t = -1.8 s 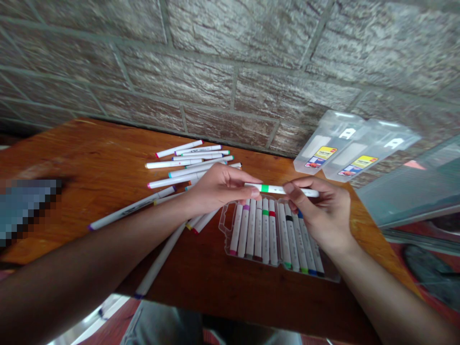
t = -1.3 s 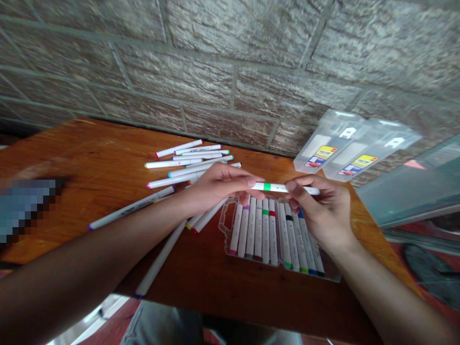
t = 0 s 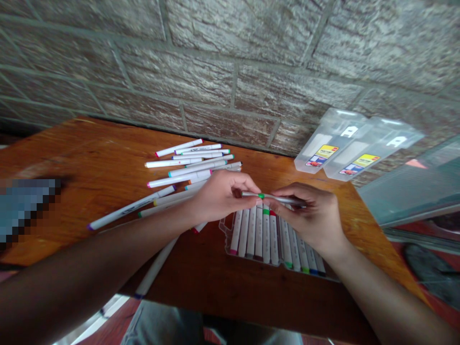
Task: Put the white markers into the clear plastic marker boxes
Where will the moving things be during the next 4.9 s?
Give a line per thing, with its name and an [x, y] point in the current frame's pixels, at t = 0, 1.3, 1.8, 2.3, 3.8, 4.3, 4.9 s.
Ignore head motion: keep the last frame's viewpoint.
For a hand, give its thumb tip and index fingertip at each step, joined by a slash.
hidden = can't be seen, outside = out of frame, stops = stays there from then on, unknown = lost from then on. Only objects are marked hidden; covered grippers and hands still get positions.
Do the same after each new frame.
white marker with green band: [272, 197] [273, 202] [272, 201] [271, 202] [267, 189] [263, 182] [262, 178]
left hand: [264, 202]/[261, 200] [261, 207]/[260, 205] [258, 201]/[260, 203] [261, 205]/[259, 205] [257, 180]/[259, 185] [250, 169]/[255, 173] [244, 163]/[250, 168]
right hand: [266, 202]/[270, 198] [267, 205]/[267, 203] [265, 208]/[265, 203] [265, 203]/[268, 206] [273, 196]/[271, 195] [281, 190]/[278, 188] [288, 188]/[282, 183]

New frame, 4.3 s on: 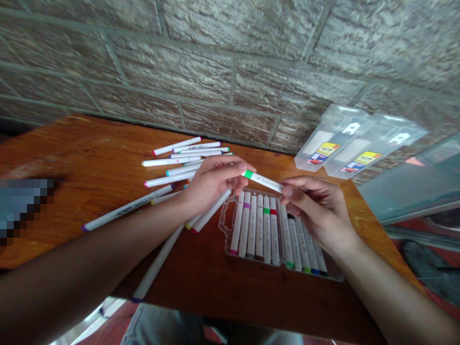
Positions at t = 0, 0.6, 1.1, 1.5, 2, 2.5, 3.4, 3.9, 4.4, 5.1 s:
white marker with green band: [264, 181] [262, 177] [261, 174] [260, 173] [260, 172] [257, 181] [278, 216] [278, 217] [272, 202] [259, 215]
left hand: [251, 167]/[256, 172] [244, 161]/[250, 166] [243, 160]/[247, 165] [243, 160]/[244, 164] [243, 160]/[244, 164] [252, 160]/[250, 169] [276, 220]/[289, 212] [276, 220]/[294, 214] [276, 210]/[280, 205] [280, 193]/[267, 173]
right hand: [282, 189]/[278, 187] [290, 187]/[283, 182] [294, 186]/[287, 177] [300, 187]/[290, 174] [300, 189]/[291, 173] [269, 199]/[267, 189] [268, 205]/[258, 197] [267, 205]/[259, 198] [266, 208]/[258, 205] [265, 209]/[256, 193]

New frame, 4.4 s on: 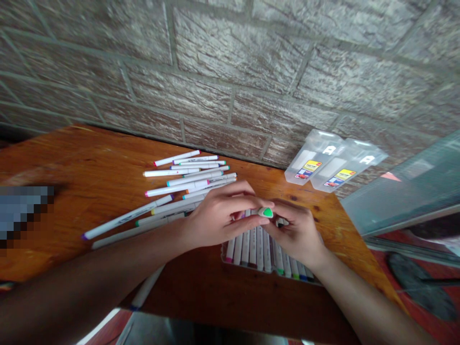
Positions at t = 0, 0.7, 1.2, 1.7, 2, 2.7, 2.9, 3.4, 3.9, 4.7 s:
white marker with green band: [264, 212] [254, 227] [263, 218] [270, 220] [270, 219] [261, 247] [264, 268] hidden hidden [371, 295]
left hand: [267, 219]/[270, 214] [270, 204]/[259, 186] [271, 206]/[269, 209] [273, 209]/[268, 218] [275, 210]/[268, 218] [274, 215]/[270, 218] [274, 220]/[267, 209] [290, 225]/[272, 204] [309, 248]/[301, 233] [329, 283]/[315, 269]
right hand: [259, 217]/[252, 215] [258, 218]/[250, 204] [261, 217]/[254, 214] [262, 217]/[254, 214] [262, 217]/[254, 215] [263, 215]/[256, 211] [269, 208]/[261, 193] [286, 196]/[275, 181] [330, 214]/[317, 192] [311, 224]/[303, 209]

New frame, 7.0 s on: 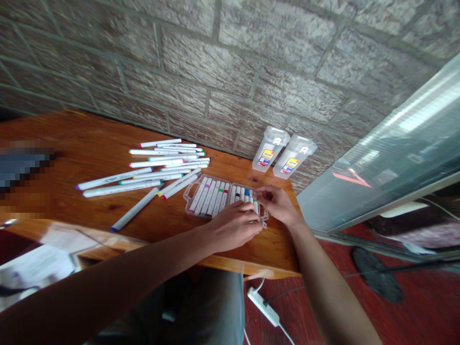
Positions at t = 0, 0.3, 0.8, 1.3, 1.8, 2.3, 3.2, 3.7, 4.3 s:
left hand: [260, 229]/[260, 231] [253, 230]/[254, 225] [198, 217]/[198, 201] [198, 215]/[197, 201] [198, 214]/[197, 201] [197, 214]/[197, 201] [198, 213]/[197, 200] [203, 217]/[200, 198] [207, 220]/[201, 195]
right hand: [254, 195]/[253, 193] [259, 192]/[258, 192] [217, 179]/[212, 182] [210, 181]/[205, 182] [212, 181]/[208, 183] [216, 179]/[212, 184] [222, 179]/[218, 187] [227, 180]/[223, 187] [230, 179]/[228, 189]

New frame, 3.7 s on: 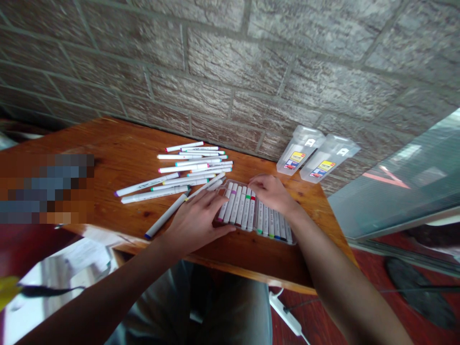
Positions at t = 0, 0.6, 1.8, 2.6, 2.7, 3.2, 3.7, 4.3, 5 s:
left hand: [231, 226]/[228, 205] [235, 228]/[229, 202] [265, 235]/[251, 196] [261, 234]/[251, 202] [261, 234]/[251, 202] [259, 232]/[251, 203] stops
right hand: [252, 185]/[248, 192] [256, 185]/[255, 195] [264, 189]/[261, 197] [271, 187]/[269, 196] [272, 187]/[271, 197] [274, 187]/[273, 196] [277, 186]/[276, 196] [280, 183]/[280, 197] unknown

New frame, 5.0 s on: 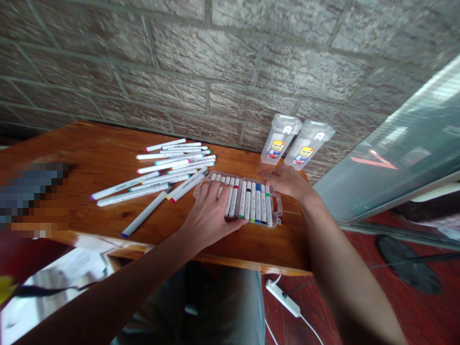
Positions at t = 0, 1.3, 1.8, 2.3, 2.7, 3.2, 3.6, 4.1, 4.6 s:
clear plastic marker case with handle: [239, 199] [236, 198] [246, 198] [253, 195] [250, 190] [252, 192] [248, 186] [228, 164] [230, 170]
left hand: [244, 219]/[233, 193] [198, 181]/[199, 174] unknown

